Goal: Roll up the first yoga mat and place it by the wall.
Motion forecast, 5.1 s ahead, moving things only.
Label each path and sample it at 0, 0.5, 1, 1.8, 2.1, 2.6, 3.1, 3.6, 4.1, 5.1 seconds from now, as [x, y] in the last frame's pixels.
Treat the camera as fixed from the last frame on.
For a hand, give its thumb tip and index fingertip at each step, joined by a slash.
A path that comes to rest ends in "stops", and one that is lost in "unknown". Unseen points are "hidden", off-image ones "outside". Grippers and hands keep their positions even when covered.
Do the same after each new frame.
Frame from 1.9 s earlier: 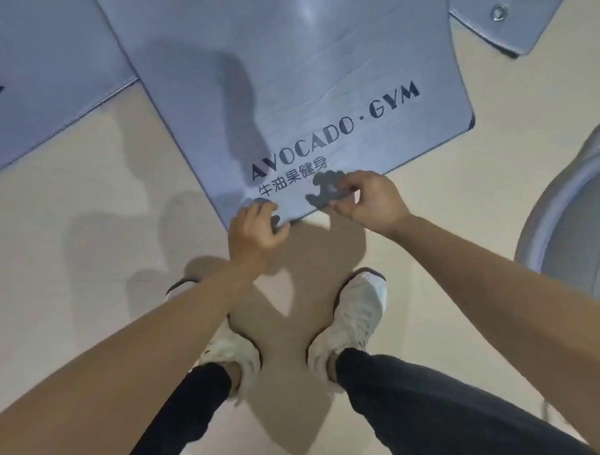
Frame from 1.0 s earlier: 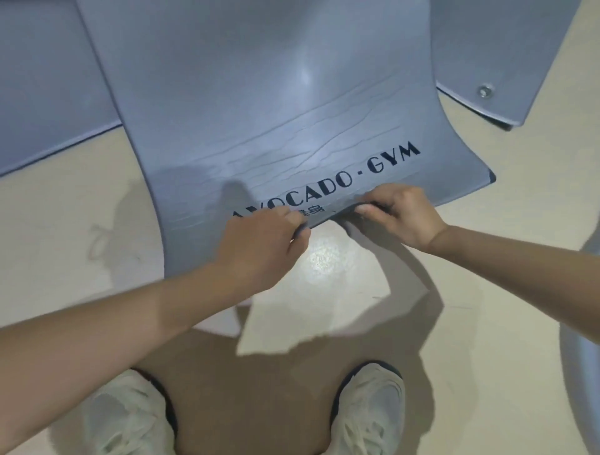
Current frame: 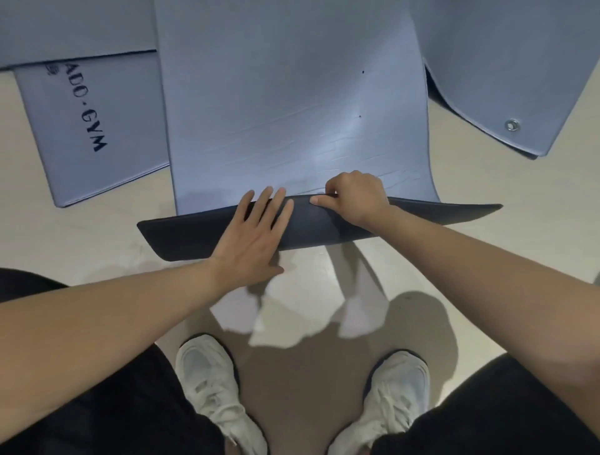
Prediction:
grey-blue yoga mat with black underside: [295, 113] [287, 103] [288, 102] [287, 154] [286, 145] [286, 142] [288, 133] [289, 142] [286, 165] [290, 220]
left hand: [281, 269]/[281, 201] [275, 251]/[273, 205] [283, 229]/[285, 202] [286, 267]/[279, 229] [285, 262]/[285, 210] [282, 213]/[278, 181] [285, 232]/[279, 175] [291, 184]/[282, 134] [286, 182]/[264, 170] [284, 250]/[282, 200]
right hand: [311, 196]/[335, 204] [340, 249]/[347, 199] [323, 229]/[342, 207] [295, 229]/[313, 225] [301, 211]/[323, 195] [317, 236]/[329, 187] [318, 190]/[320, 153] [317, 184]/[329, 135] [309, 186]/[332, 164] [311, 237]/[317, 205]

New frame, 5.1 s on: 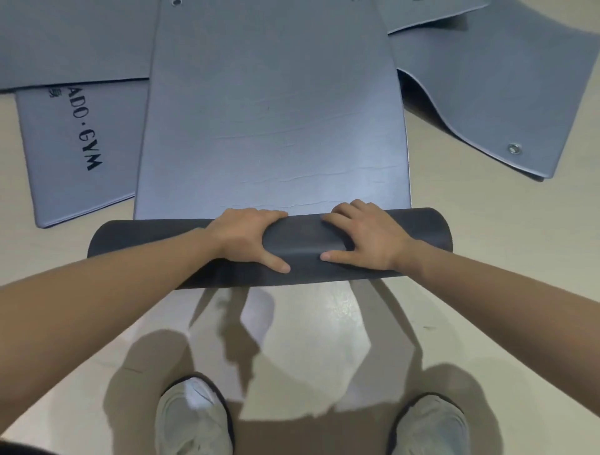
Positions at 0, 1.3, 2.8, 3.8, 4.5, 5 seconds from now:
grey-blue yoga mat with black underside: [295, 239] [287, 172] [278, 218] [271, 173] [275, 250] [276, 250]
left hand: [292, 269]/[288, 217] [287, 212]/[289, 138] [282, 256]/[277, 187] [282, 209]/[273, 132] [270, 265]/[275, 228] [293, 286]/[289, 212]
right hand: [322, 255]/[326, 222] [318, 203]/[328, 143] [314, 197]/[325, 159] [317, 183]/[321, 140] [317, 244]/[320, 236] [315, 228]/[322, 213]

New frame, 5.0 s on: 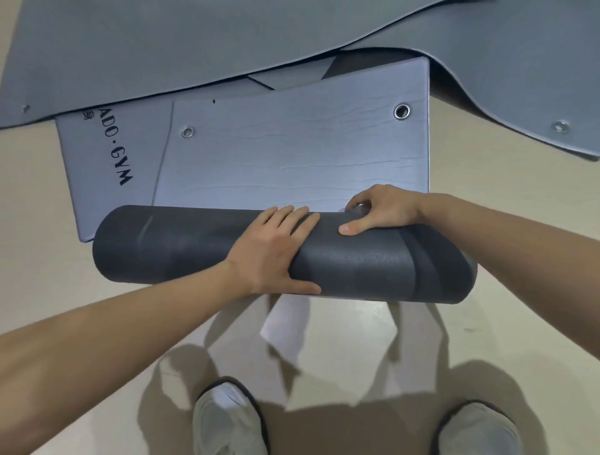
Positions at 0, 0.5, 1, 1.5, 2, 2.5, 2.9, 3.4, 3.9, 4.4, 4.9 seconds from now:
grey-blue yoga mat with black underside: [300, 253] [288, 225] [286, 190] [276, 159] [274, 144] [276, 134] [286, 116] [295, 116] [309, 114] [313, 112] hidden
left hand: [320, 290]/[311, 215] [326, 218]/[320, 186] [329, 207]/[316, 158] [342, 156]/[323, 118] [355, 180]/[345, 135] [369, 207]/[376, 140] [383, 168]/[367, 126] [405, 241]/[375, 165] [410, 255]/[365, 183] [402, 227]/[352, 172] unknown
right hand: [339, 230]/[345, 213] [349, 263]/[348, 199] [355, 194]/[359, 147] [403, 173]/[437, 123] [405, 163]/[431, 124] [425, 169]/[438, 152] [416, 178]/[446, 134] [413, 187]/[408, 193] [416, 224]/[412, 166] [402, 222]/[402, 148] unknown

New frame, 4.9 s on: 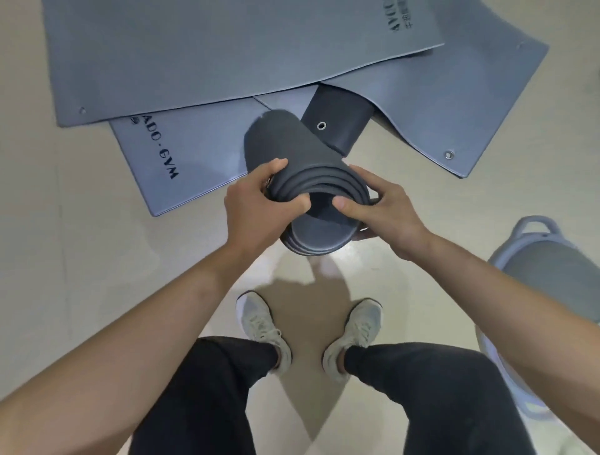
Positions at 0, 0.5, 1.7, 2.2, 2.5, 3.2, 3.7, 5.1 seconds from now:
grey-blue yoga mat with black underside: [300, 174] [318, 284] [575, 158] outside outside outside outside outside
left hand: [306, 196]/[288, 161] [297, 272]/[279, 255] outside unknown
right hand: [332, 198]/[340, 166] [340, 267]/[353, 257] outside unknown

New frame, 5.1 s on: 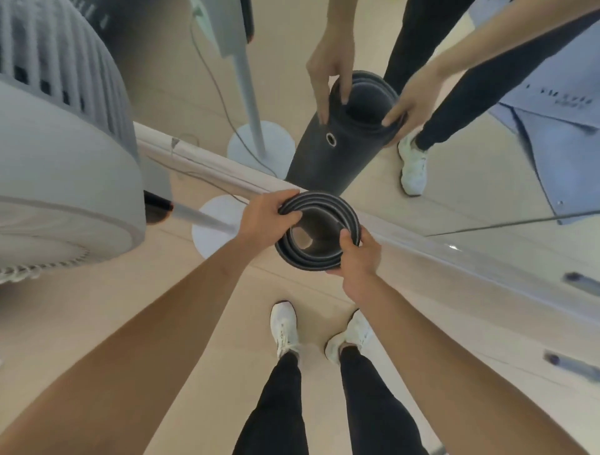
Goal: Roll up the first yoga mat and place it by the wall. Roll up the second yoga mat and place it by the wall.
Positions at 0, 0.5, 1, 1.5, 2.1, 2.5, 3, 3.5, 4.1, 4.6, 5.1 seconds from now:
grey-blue yoga mat with black underside: [316, 231] [316, 211] [299, 217] [299, 217] hidden hidden hidden hidden hidden hidden hidden
left hand: [300, 211]/[300, 196] [283, 224]/[288, 213] [319, 341]/[322, 334] outside outside outside outside outside outside outside outside
right hand: [343, 233]/[345, 226] [344, 215]/[344, 223] [395, 365]/[394, 356] outside outside outside outside outside outside outside outside

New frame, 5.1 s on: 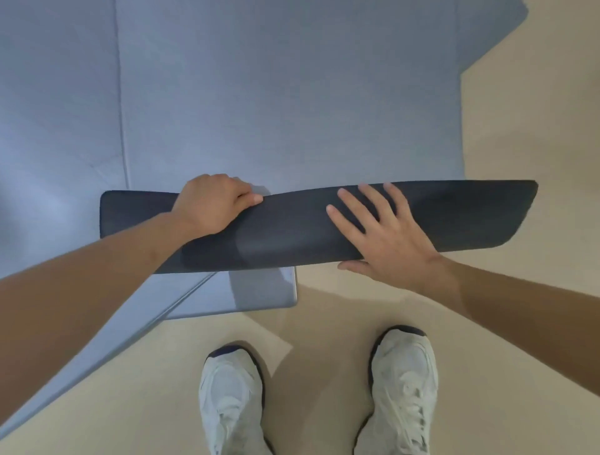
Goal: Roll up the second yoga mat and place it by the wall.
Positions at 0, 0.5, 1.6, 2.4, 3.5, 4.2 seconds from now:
grey-blue yoga mat with black underside: [295, 113] [291, 102] [297, 100] [305, 59] [290, 173] [295, 168]
left hand: [257, 191]/[244, 203] [288, 262]/[269, 194] [285, 200]/[270, 180] [281, 181]/[267, 93] [263, 265]/[266, 220] [278, 241]/[283, 167]
right hand: [344, 263]/[339, 206] [334, 248]/[325, 191] [347, 240]/[356, 177] [348, 165]/[370, 107] [345, 261]/[346, 236] [329, 240]/[345, 187]

